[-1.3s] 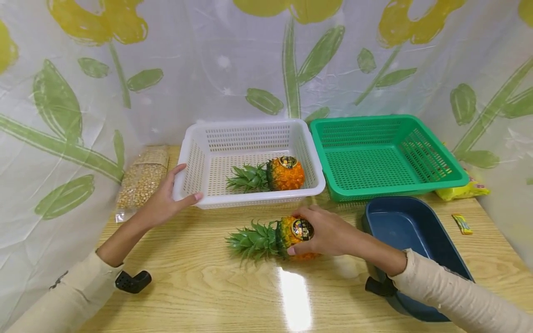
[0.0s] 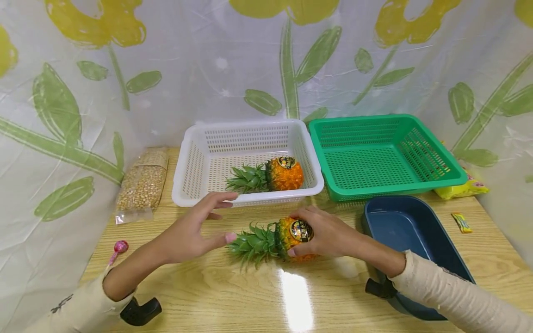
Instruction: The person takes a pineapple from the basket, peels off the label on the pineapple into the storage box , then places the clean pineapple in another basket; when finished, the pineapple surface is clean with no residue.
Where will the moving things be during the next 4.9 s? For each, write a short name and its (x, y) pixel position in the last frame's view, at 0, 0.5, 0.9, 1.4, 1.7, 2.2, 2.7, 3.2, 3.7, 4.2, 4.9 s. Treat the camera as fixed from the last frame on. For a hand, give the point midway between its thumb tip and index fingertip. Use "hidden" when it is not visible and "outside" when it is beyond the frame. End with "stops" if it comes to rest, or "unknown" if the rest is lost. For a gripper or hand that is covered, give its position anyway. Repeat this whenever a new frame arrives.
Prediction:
left hand: (231, 213) (254, 232) (262, 238) stops
right hand: (282, 231) (282, 232) (282, 233) (281, 233) (282, 233) (290, 222) (288, 225) (287, 227) stops

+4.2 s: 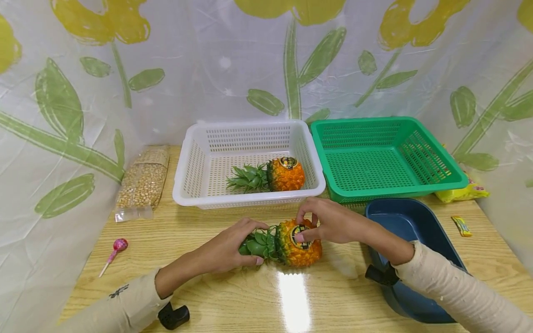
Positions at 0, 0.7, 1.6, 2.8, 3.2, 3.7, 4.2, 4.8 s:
round black and gold label: (301, 236) (302, 235) (302, 236) (312, 227) (327, 224) (344, 226) (356, 228) (384, 230)
right hand: (290, 232) (289, 231) (294, 232) (305, 227) (317, 222) (331, 225) (342, 225) (369, 221)

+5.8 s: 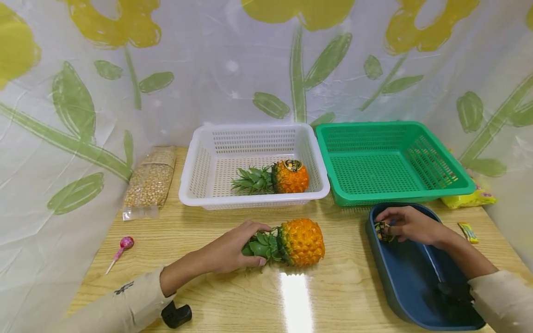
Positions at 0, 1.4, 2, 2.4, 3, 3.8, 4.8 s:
right hand: (370, 224) (376, 222) (370, 218) (350, 219) (323, 222) (296, 222) (280, 237)

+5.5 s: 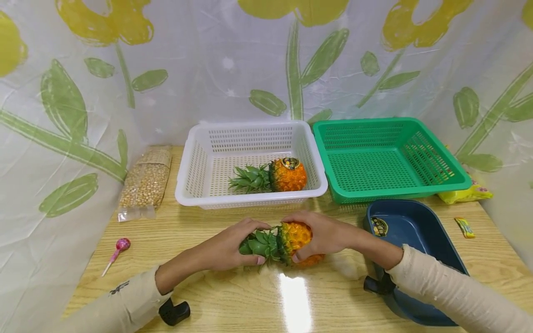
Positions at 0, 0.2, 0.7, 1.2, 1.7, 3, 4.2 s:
small pineapple with green crown: (285, 242) (286, 242) (297, 242) (312, 245) (327, 244) (360, 193) (372, 154)
left hand: (262, 241) (262, 240) (261, 238) (256, 231) (246, 207) (238, 203) (238, 203)
right hand: (280, 237) (282, 235) (293, 234) (310, 238) (324, 237) (353, 186) (369, 148)

